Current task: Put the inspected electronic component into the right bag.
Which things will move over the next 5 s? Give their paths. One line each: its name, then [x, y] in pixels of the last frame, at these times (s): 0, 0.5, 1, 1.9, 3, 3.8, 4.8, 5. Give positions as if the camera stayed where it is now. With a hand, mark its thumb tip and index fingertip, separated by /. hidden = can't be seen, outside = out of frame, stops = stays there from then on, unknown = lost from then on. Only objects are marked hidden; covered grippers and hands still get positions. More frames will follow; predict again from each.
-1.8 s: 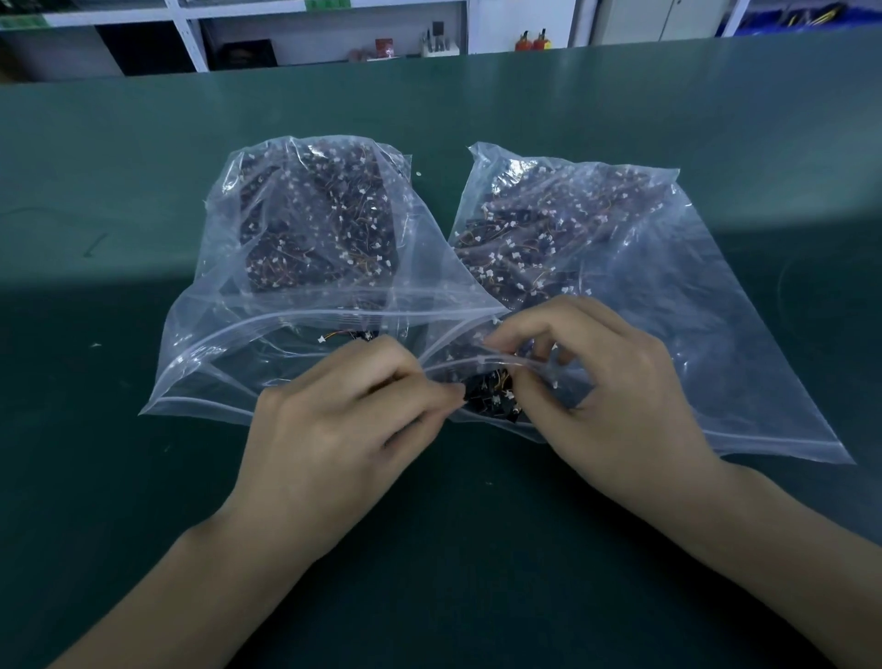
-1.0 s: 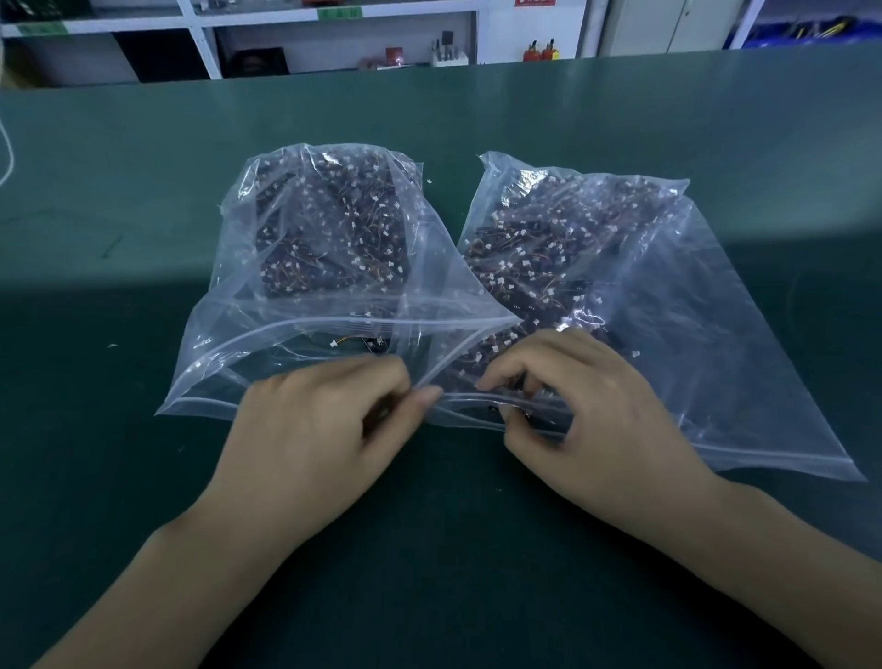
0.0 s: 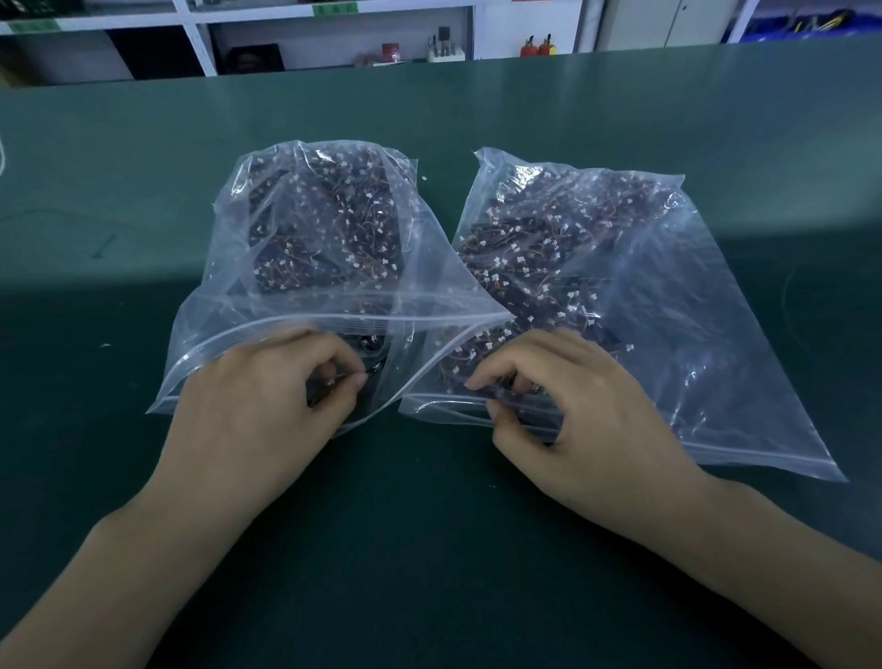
small black wired component: [345, 378] [432, 386] [454, 393] [452, 397] [488, 393] hidden hidden hidden
left hand: [354, 386]/[352, 382] [422, 388]/[426, 379] [436, 393]/[446, 378] [437, 399]/[453, 374] [435, 390]/[451, 395] [430, 395]/[371, 439] [350, 391]/[359, 371] [345, 394]/[364, 352]
right hand: [501, 409]/[481, 393] [477, 396]/[471, 368] [484, 389]/[480, 397] [485, 389]/[478, 398] [526, 383]/[502, 370] [517, 400]/[490, 389] [493, 414]/[486, 395] [491, 415]/[484, 395]

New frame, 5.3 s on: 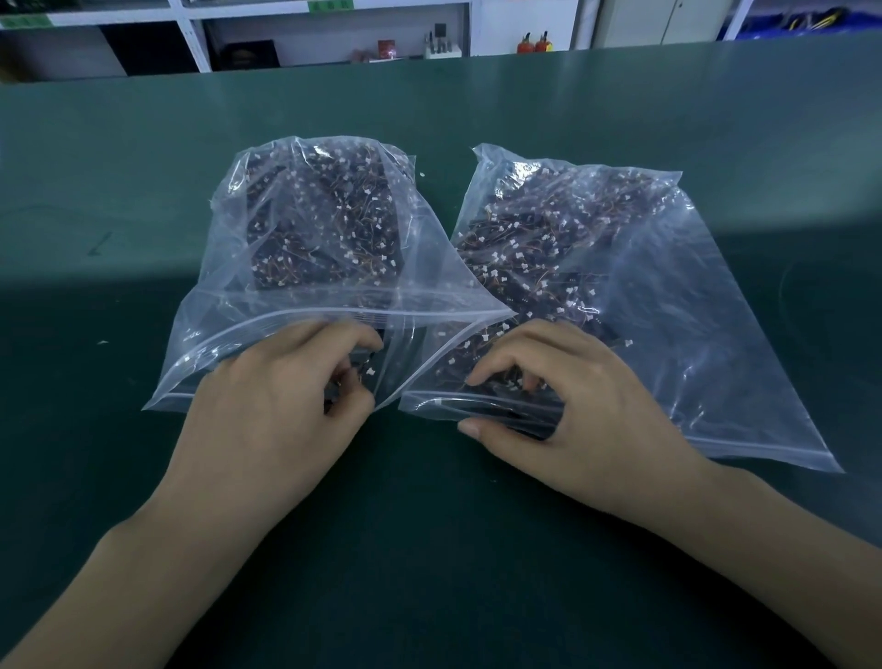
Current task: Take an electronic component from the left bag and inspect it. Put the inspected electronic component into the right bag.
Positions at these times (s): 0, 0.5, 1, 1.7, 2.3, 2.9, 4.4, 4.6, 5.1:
small black wired component: [350, 378] [419, 393] [461, 391] [459, 398] [455, 376] [476, 384] hidden hidden hidden
small black wired component: hidden hidden hidden hidden hidden hidden [344, 373] [340, 370] [437, 374]
left hand: [348, 390]/[374, 351] [407, 393]/[410, 388] [440, 394]/[432, 404] [431, 398]/[420, 421] [430, 377]/[430, 379] [433, 378]/[447, 369] [334, 379]/[327, 388] [332, 367]/[325, 379] [411, 370]/[412, 368]
right hand: [472, 422]/[479, 390] [480, 387]/[474, 355] [491, 378]/[484, 379] [479, 388]/[478, 393] [486, 411]/[471, 348] [514, 365]/[500, 347] [496, 385]/[487, 361] [489, 397]/[483, 367] [474, 397]/[478, 360]

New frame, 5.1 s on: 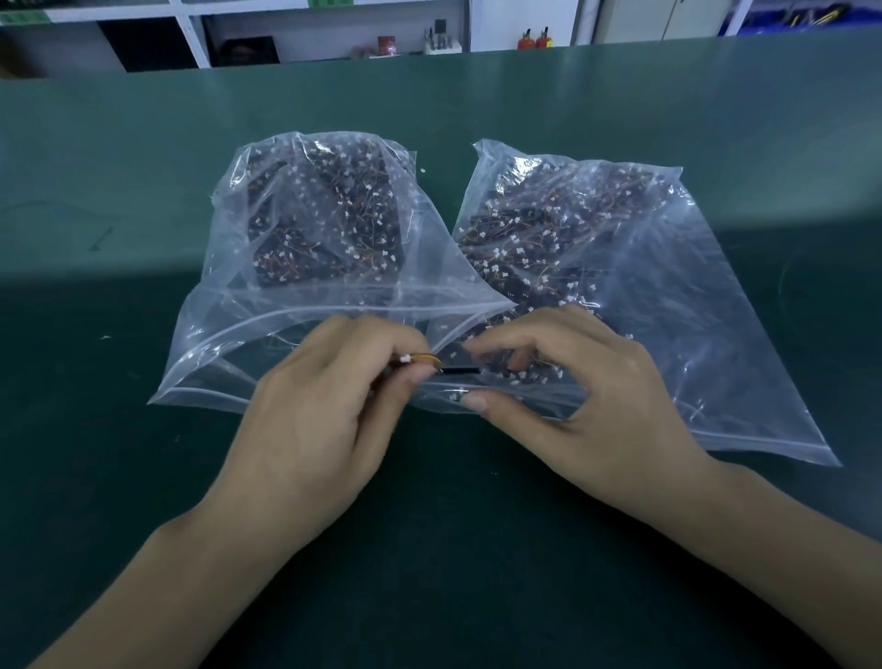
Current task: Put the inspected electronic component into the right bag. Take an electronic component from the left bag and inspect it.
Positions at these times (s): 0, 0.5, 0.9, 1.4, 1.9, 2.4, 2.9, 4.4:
small black wired component: [438, 367] [465, 378] [465, 377] [465, 377] [455, 357] [474, 388] stops
left hand: [413, 363]/[414, 361] [427, 378]/[431, 381] [433, 374]/[434, 379] [428, 374]/[429, 384] [412, 358]/[425, 347] [425, 376]/[438, 383] [437, 395]/[448, 403] [369, 377]/[312, 411]
right hand: [476, 390]/[479, 353] [488, 373]/[490, 369] [488, 375]/[493, 372] [487, 373]/[489, 371] [473, 401]/[471, 355] [518, 367]/[495, 353] [513, 366]/[490, 349] [510, 369]/[489, 365]

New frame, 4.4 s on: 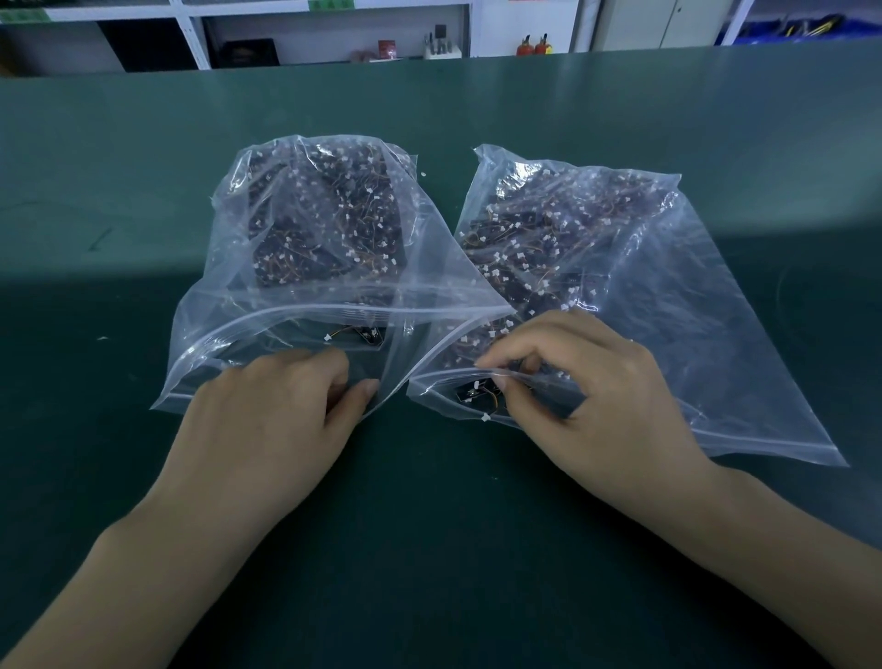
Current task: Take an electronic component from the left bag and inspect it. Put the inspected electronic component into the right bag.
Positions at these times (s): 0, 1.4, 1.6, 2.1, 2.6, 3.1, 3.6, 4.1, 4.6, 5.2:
small black wired component: hidden [468, 380] [453, 389] [469, 381] [468, 383] [468, 384] [466, 379] [493, 383] hidden hidden
left hand: [369, 380]/[312, 415] [441, 382]/[467, 361] [461, 397]/[446, 365] [448, 389]/[445, 378] [452, 391]/[448, 385] [450, 392]/[447, 393] [417, 369]/[430, 374] [456, 370]/[447, 390] [391, 350]/[373, 385] [359, 360]/[362, 330]
right hand: [511, 374]/[490, 369] [484, 384]/[475, 384] [478, 395]/[474, 375] [489, 378]/[491, 370] [489, 381]/[494, 377] [485, 383]/[494, 381] [523, 387]/[492, 360] [525, 368]/[504, 342] [517, 374]/[494, 352] [514, 376]/[495, 367]

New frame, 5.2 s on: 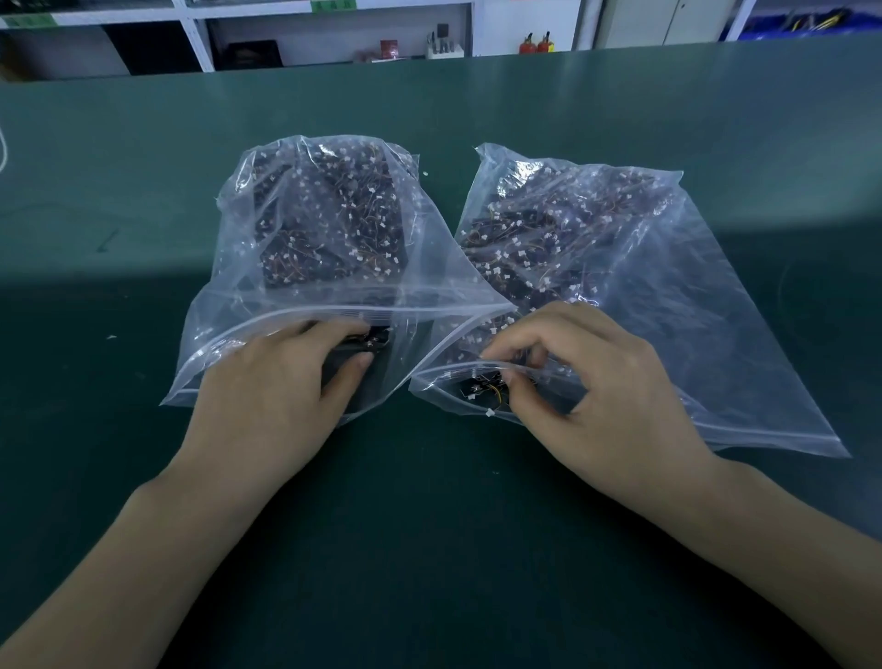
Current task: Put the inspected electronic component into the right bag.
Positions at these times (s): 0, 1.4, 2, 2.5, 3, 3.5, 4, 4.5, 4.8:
small black wired component: [362, 338] [458, 401] [462, 382] [467, 383] [464, 383] [464, 380] [483, 390] [485, 383] [488, 384]
left hand: [363, 357]/[366, 328] [430, 364]/[444, 346] [444, 385]/[440, 369] [447, 389]/[440, 387] [445, 388]/[436, 387] [443, 379]/[437, 381] [438, 383]/[435, 397] [425, 396]/[444, 390] [448, 386]/[454, 400]
right hand: [515, 373]/[496, 363] [478, 389]/[488, 391] [484, 387]/[492, 381] [488, 383]/[494, 382] [489, 381]/[494, 377] [484, 389]/[489, 369] [521, 375]/[506, 361] [513, 372]/[504, 364] [511, 374]/[501, 362]

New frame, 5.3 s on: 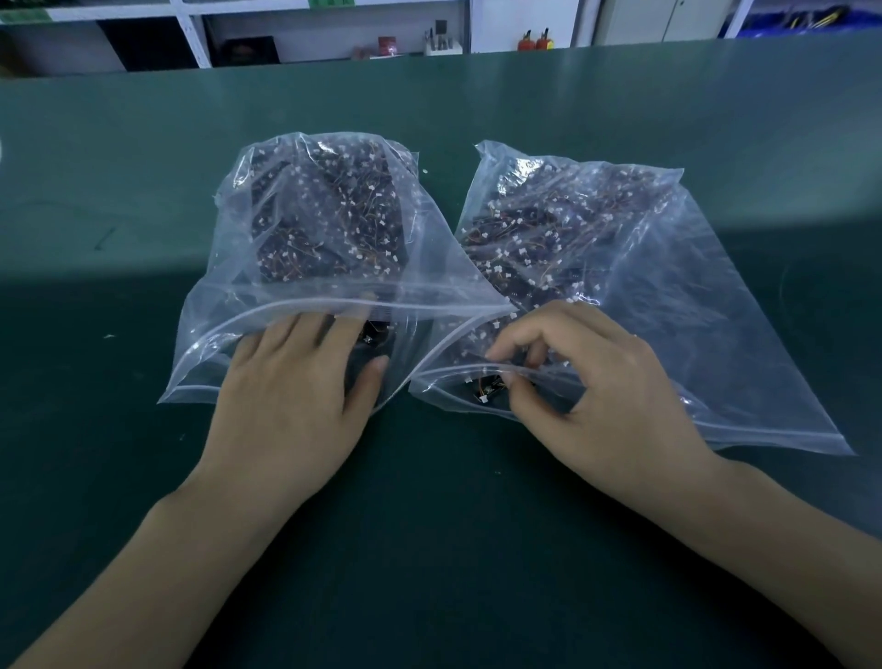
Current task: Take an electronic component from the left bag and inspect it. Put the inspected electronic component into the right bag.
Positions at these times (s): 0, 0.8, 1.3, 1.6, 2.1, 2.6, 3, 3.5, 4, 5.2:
small black wired component: hidden [373, 333] [482, 366] [477, 375] [474, 377] [472, 376] [467, 365] [494, 382] [496, 385] hidden
left hand: [374, 362]/[362, 315] [343, 337]/[356, 325] [434, 368]/[444, 352] [436, 372]/[446, 354] [443, 376]/[440, 375] [443, 379]/[440, 379] [436, 371]/[440, 368] [456, 370]/[456, 384] [468, 394]/[468, 378] [351, 337]/[345, 351]
right hand: [511, 376]/[498, 365] [483, 399]/[491, 357] [494, 366]/[497, 358] [490, 380]/[496, 371] [492, 378]/[496, 373] [492, 376]/[499, 373] [483, 387]/[488, 353] [528, 363]/[505, 347] [517, 365]/[497, 359] [495, 401]/[485, 369]

